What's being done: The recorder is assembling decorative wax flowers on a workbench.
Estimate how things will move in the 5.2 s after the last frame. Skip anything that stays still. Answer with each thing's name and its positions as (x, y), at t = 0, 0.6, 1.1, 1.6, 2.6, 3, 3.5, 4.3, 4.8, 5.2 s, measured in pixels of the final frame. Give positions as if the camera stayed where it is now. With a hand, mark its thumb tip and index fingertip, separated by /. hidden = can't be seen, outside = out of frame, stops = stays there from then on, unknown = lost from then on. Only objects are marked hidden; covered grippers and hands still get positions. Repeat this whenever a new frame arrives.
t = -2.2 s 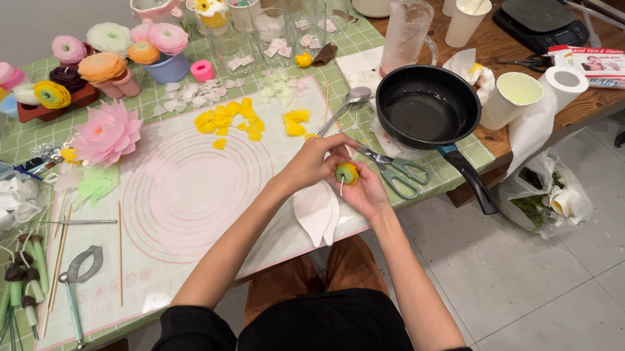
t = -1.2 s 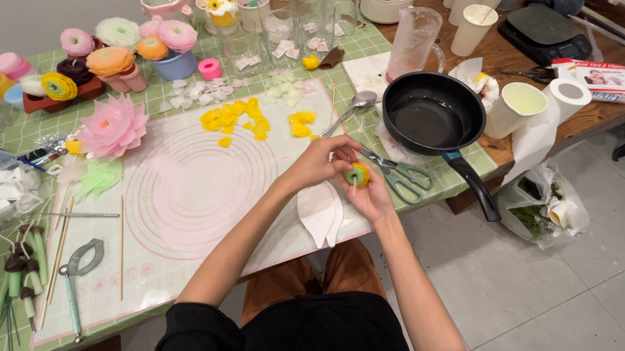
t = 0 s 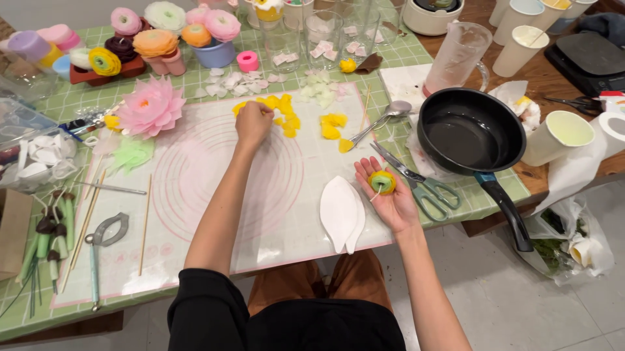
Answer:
yellow wax petal: hidden (319, 96) (476, 132) hidden hidden hidden hidden hidden hidden hidden
left hand: (270, 114)/(269, 113) (317, 97)/(318, 94) (471, 122)/(487, 112) (469, 138)/(481, 133) (385, 165)/(408, 151) (373, 178)/(419, 155) (374, 179)/(420, 156) (376, 177)/(413, 158) (380, 172)/(412, 152) (382, 173)/(412, 155)

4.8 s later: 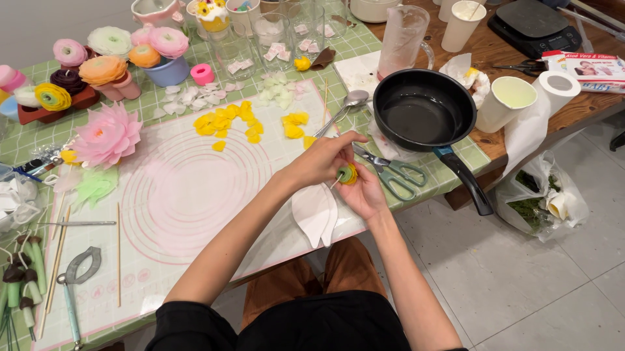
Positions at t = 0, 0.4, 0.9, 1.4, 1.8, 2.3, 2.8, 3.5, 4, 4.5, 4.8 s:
left hand: (341, 164)/(366, 140) (343, 165)/(367, 142) (342, 159)/(366, 142) (336, 159)/(353, 142) (354, 182)/(354, 144) (348, 184)/(354, 142) (347, 171)/(349, 143) (345, 180)/(353, 148) (200, 124)/(203, 118) (236, 107)/(238, 103) (237, 113)/(244, 111)
right hand: (356, 161)/(340, 153) (356, 162)/(342, 154) (363, 156)/(346, 149) (358, 161)/(345, 152) (367, 156)/(354, 157) (366, 155)/(355, 159) (367, 154)/(354, 157) (360, 154)/(344, 154) (354, 161)/(346, 157) stops

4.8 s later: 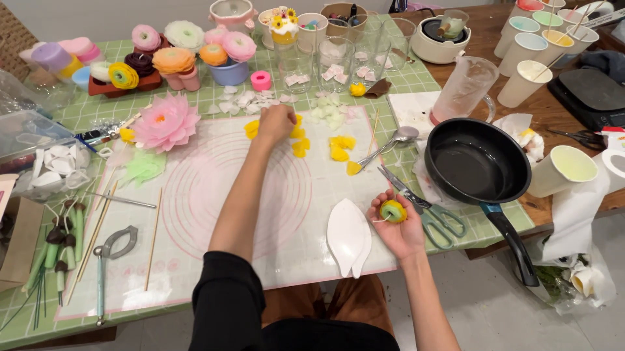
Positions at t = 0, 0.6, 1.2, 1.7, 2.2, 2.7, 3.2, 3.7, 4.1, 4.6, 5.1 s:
yellow wax flower with green center and wick: (393, 212) (379, 211) (382, 206) (383, 206) (381, 209) (380, 205) (382, 207) (388, 209) stops
yellow wax petal: hidden hidden (305, 115) (467, 153) (465, 159) (463, 164) (399, 195) hidden hidden hidden hidden
left hand: (286, 123)/(293, 123) (301, 125)/(292, 114) (302, 110)/(303, 112) (462, 146)/(464, 144) (451, 171)/(453, 166) (456, 161)/(458, 158) (391, 195)/(392, 192) (386, 204)/(387, 203) stops
right hand: (399, 196)/(391, 193) (390, 197)/(374, 187) (394, 195)/(377, 187) (397, 196)/(380, 188) (392, 198)/(381, 192) (394, 197)/(378, 186) (401, 194)/(390, 188) (400, 195)/(387, 186) (396, 198)/(383, 191) (396, 199)/(385, 192) (396, 199)/(389, 193)

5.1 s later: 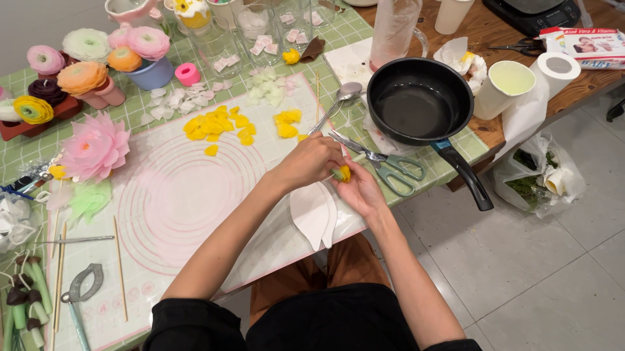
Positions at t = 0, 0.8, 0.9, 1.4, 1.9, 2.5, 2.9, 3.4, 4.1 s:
left hand: (333, 169)/(340, 165) (335, 169)/(342, 165) (335, 169)/(342, 165) (331, 160)/(348, 158) (334, 164)/(343, 165) (346, 163)/(351, 164) (327, 143)/(342, 139) (197, 105)/(204, 100) (234, 105)/(232, 101)
right hand: (349, 159)/(341, 155) (351, 160)/(339, 155) (350, 162)/(342, 158) (361, 153)/(339, 150) (359, 154)/(339, 152) (358, 156)/(341, 150) (358, 151)/(340, 151) (351, 152)/(340, 162) (353, 152)/(339, 158)

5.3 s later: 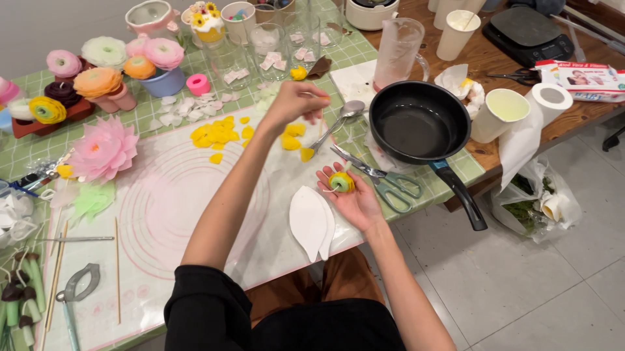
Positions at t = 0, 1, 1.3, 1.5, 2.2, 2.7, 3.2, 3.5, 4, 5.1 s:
left hand: (325, 101)/(325, 98) (410, 121)/(411, 121) (400, 128)/(402, 128) (398, 128)/(400, 127) (353, 160)/(357, 160) (342, 174)/(348, 174) (342, 180)/(347, 177) (342, 179)/(347, 178) (339, 172)/(354, 164) (344, 180)/(355, 174)

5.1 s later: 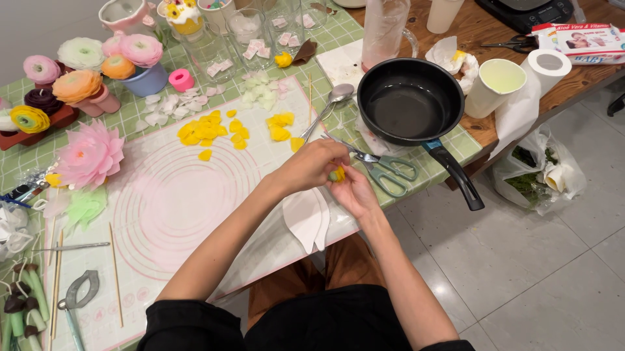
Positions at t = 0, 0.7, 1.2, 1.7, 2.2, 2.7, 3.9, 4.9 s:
yellow wax petal: hidden hidden hidden hidden (224, 96) (346, 85) (379, 113) hidden
left hand: (332, 170)/(342, 163) (331, 167)/(344, 162) (260, 127)/(265, 121) (205, 108)/(203, 107) (226, 97)/(221, 97) (341, 82)/(340, 76) (376, 109)/(378, 106) (329, 166)/(335, 164)

